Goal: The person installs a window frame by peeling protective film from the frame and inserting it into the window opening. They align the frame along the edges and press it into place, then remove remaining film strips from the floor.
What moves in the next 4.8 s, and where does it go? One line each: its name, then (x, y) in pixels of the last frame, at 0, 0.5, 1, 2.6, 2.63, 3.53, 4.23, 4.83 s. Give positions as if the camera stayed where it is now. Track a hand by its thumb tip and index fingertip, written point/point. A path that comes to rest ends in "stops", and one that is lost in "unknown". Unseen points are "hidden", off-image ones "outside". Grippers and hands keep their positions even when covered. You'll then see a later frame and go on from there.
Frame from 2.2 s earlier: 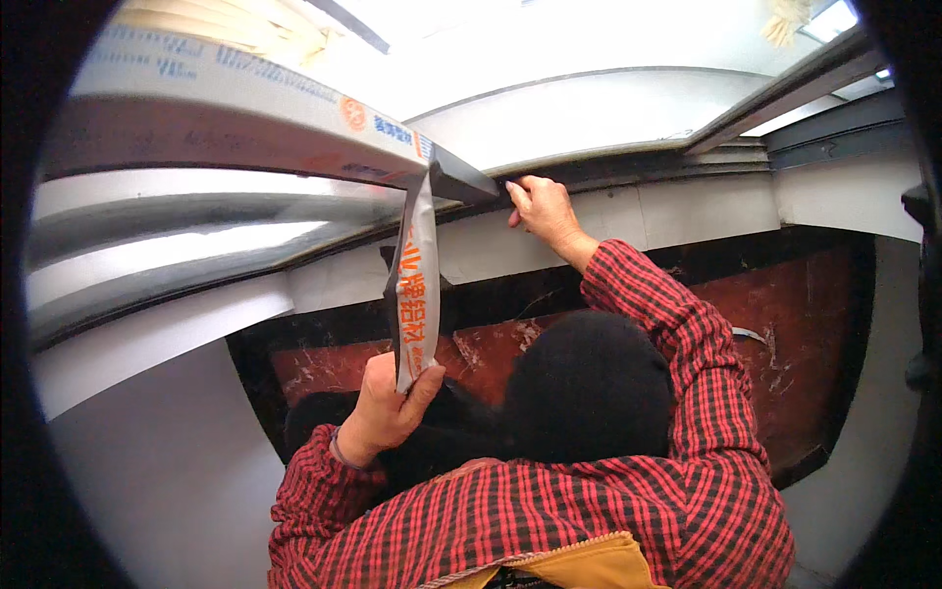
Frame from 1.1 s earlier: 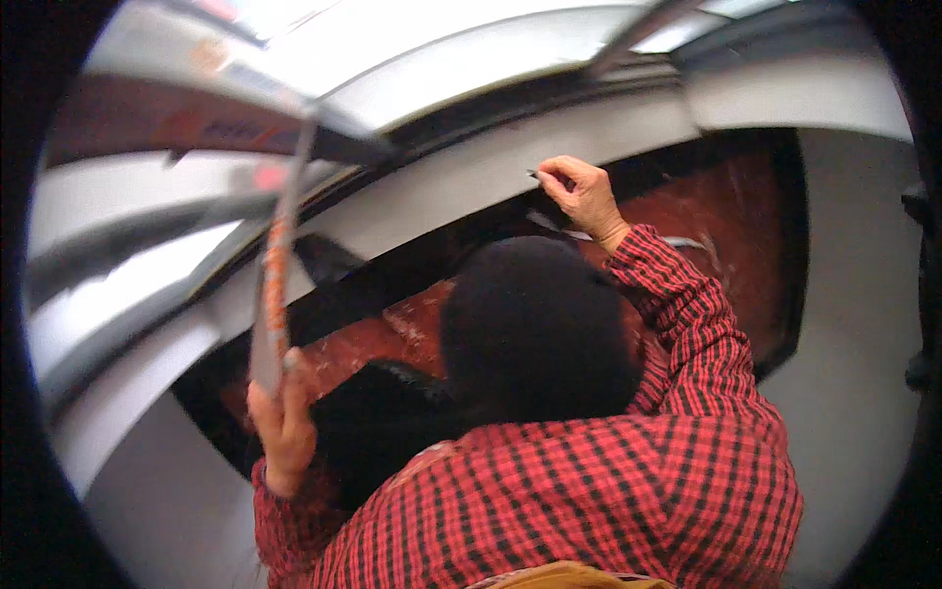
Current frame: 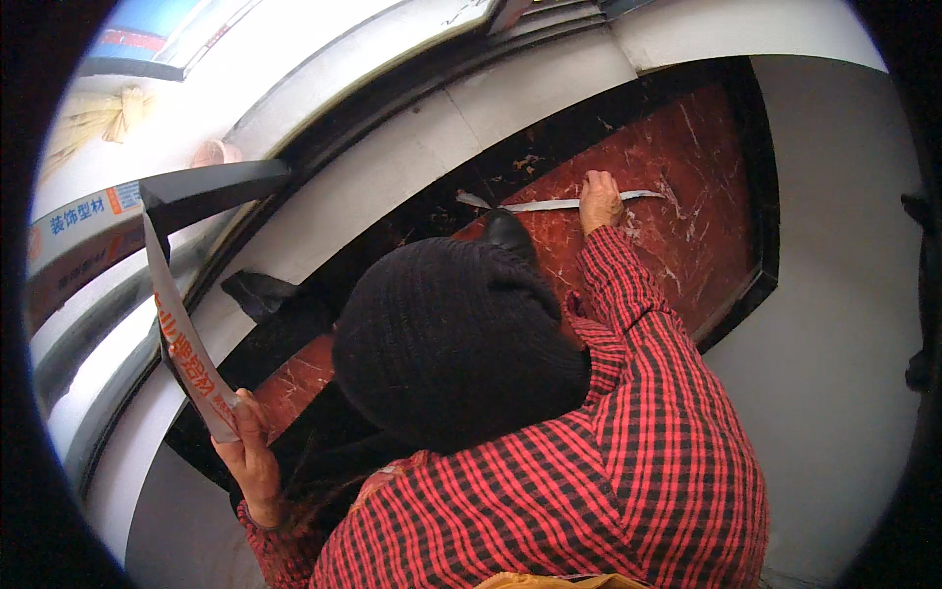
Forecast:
long printed protective film strip: (180, 331) (197, 322) (186, 331) (274, 261) (274, 253) (267, 131) (234, 93) hidden
narrow white film strip: (552, 205) (559, 213) (570, 206) (668, 256) stops
left hand: (239, 400)/(255, 419) (253, 395)/(264, 402) (246, 409)/(262, 422) (403, 380)/(393, 361) (413, 375)/(401, 353) (328, 212)/(325, 193) (309, 157)/(301, 128) (320, 160)/(312, 142)
right hand: (584, 180)/(586, 176) (639, 184)/(645, 182) (600, 202)/(611, 199) (212, 149)/(250, 185) (207, 158)/(247, 190) (231, 117)/(260, 127) (344, 64)/(415, 127) (900, 363)/(882, 354)

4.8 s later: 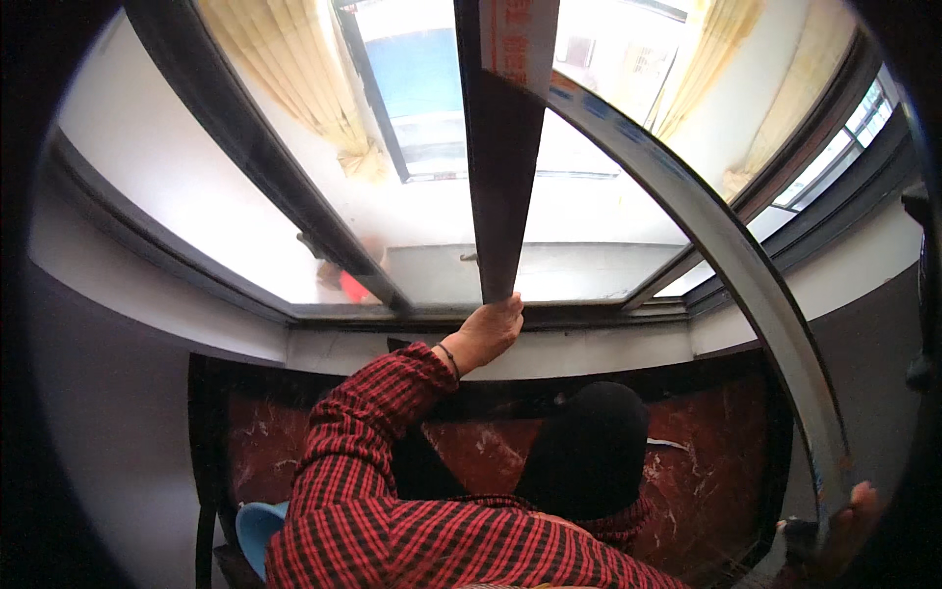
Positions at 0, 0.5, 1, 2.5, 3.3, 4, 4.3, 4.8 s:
long printed protective film strip: (706, 221) (618, 203) (633, 218) hidden (857, 68) (484, 46) (484, 46) outside
left hand: (505, 329)/(506, 317) (526, 330)/(527, 327) (553, 247)/(550, 246) (526, 229)/(521, 234) (494, 234)/(489, 242) (553, 141)/(537, 138) (529, 146)/(524, 140) (527, 114)/(512, 113)
right hand: (792, 464)/(785, 473) (679, 289)/(669, 285) (582, 172)/(590, 206) (861, 101)/(850, 87) (868, 174)/(864, 155) (643, 192)/(623, 203) unknown

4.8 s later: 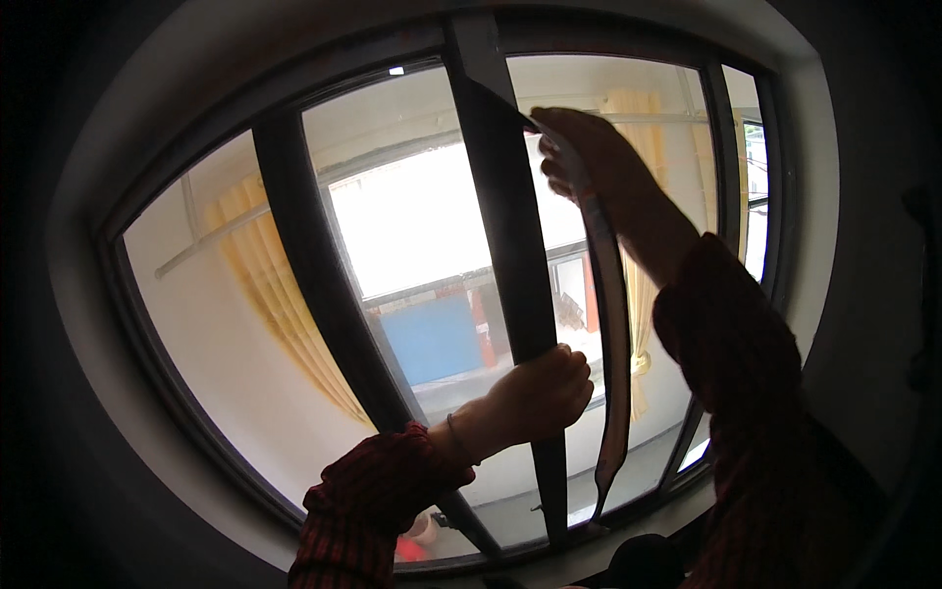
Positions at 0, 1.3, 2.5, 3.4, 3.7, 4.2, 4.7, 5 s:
long printed protective film strip: (608, 280) (605, 245) (786, 393) (604, 257) (642, 278) (699, 317) (566, 477) (564, 492)
left hand: (570, 381)/(561, 384) (582, 378)/(572, 380) (581, 372)/(564, 390) (587, 371)/(579, 377) (584, 375)/(573, 383) (577, 372)/(562, 388) (600, 397)/(592, 382) (605, 447)/(601, 414)
right hand: (546, 113)/(530, 129) (551, 45)/(564, 39) (838, 282)/(836, 267) (512, 43)/(515, 36) (608, 40)/(613, 41) (714, 179)/(715, 181) (598, 421)/(606, 411) (590, 435)/(596, 426)

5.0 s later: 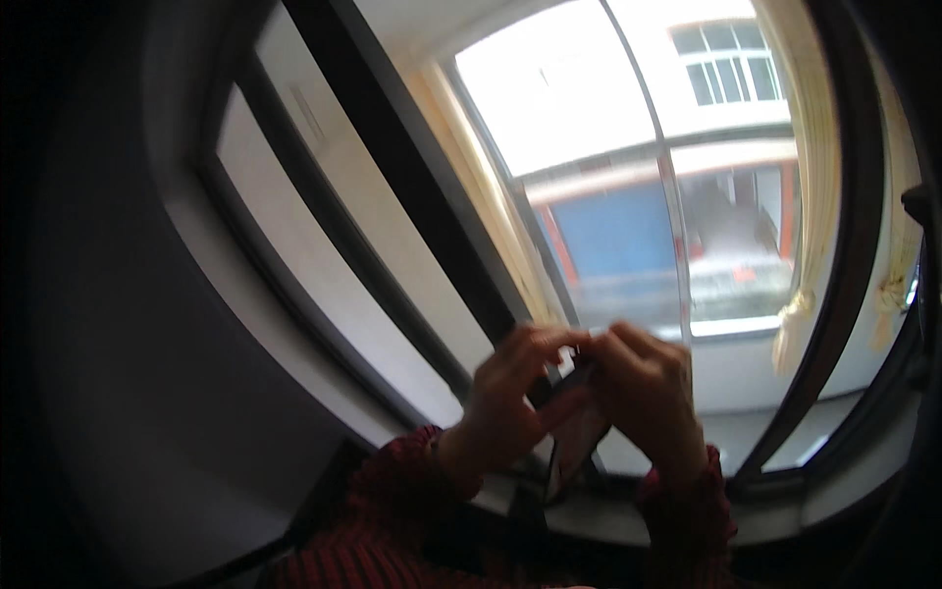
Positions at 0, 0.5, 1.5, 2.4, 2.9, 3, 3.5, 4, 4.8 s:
long printed protective film strip: (574, 427) (533, 415) (451, 386) (408, 410) (454, 395) (463, 386) (524, 380) (717, 574) outside
left hand: (589, 391)/(585, 338) (539, 429)/(534, 377) (323, 368)/(341, 364) (308, 368)/(310, 351) (460, 484)/(467, 477) (468, 476)/(473, 467) (487, 412)/(495, 397) (520, 477)/(539, 482) (581, 523)/(594, 523)
right hand: (584, 365)/(590, 355) (567, 409)/(551, 397) (438, 389)/(476, 355) (458, 439)/(453, 431) (501, 357)/(484, 344) (518, 354)/(500, 338) (666, 347)/(633, 302) unknown

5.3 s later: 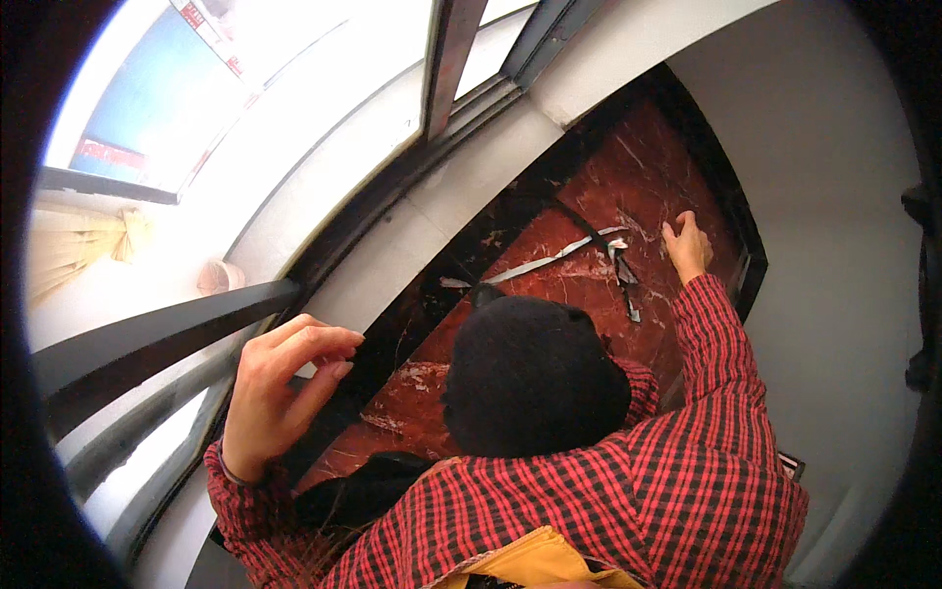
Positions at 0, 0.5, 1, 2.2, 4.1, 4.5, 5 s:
left hand: (341, 365)/(352, 344) (344, 376)/(352, 353) (354, 363)/(364, 341) (359, 350)/(370, 329) (369, 378)/(373, 353) (370, 378)/(375, 352) (380, 377)/(386, 354)
right hand: (666, 224)/(681, 218) (439, 150)/(461, 120) (433, 143)/(449, 121) (442, 136)/(449, 120) (461, 133)/(465, 134) (453, 133)/(458, 130) (455, 130)/(458, 128)

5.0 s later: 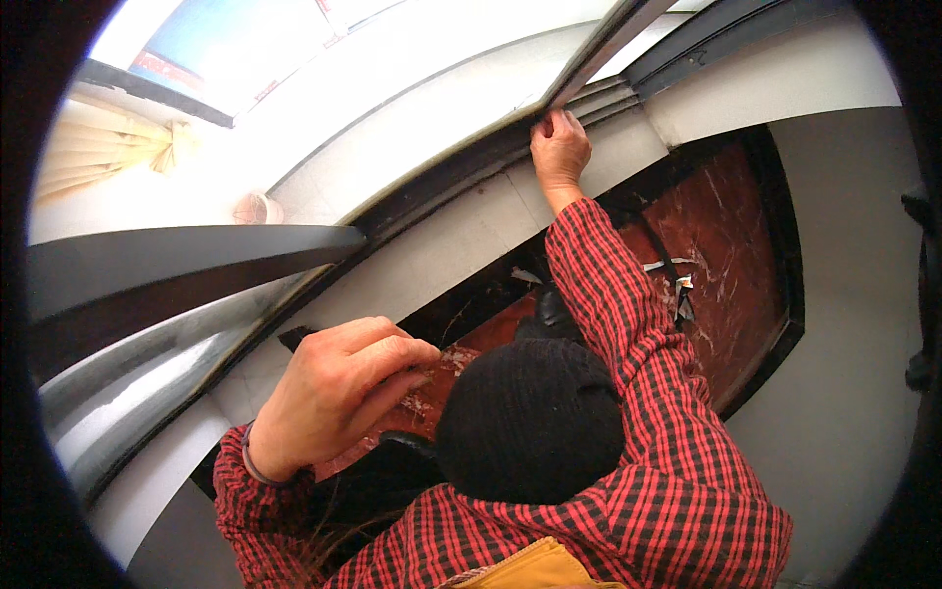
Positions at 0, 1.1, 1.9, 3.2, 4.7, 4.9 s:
sliding glass window sash: (601, 47) (601, 47) (204, 24) (197, 39) (434, 48) (414, 45)
left hand: (414, 379)/(429, 357) (341, 357)/(347, 342) (379, 366)/(384, 353) (398, 326)/(404, 315) (429, 143)/(433, 144) (426, 143)/(429, 145)
right hand: (544, 122)/(548, 120) (633, 34)/(583, 12) (360, 36)/(372, 39) (350, 46)/(362, 56) (431, 30)/(409, 41) (420, 30)/(403, 45)

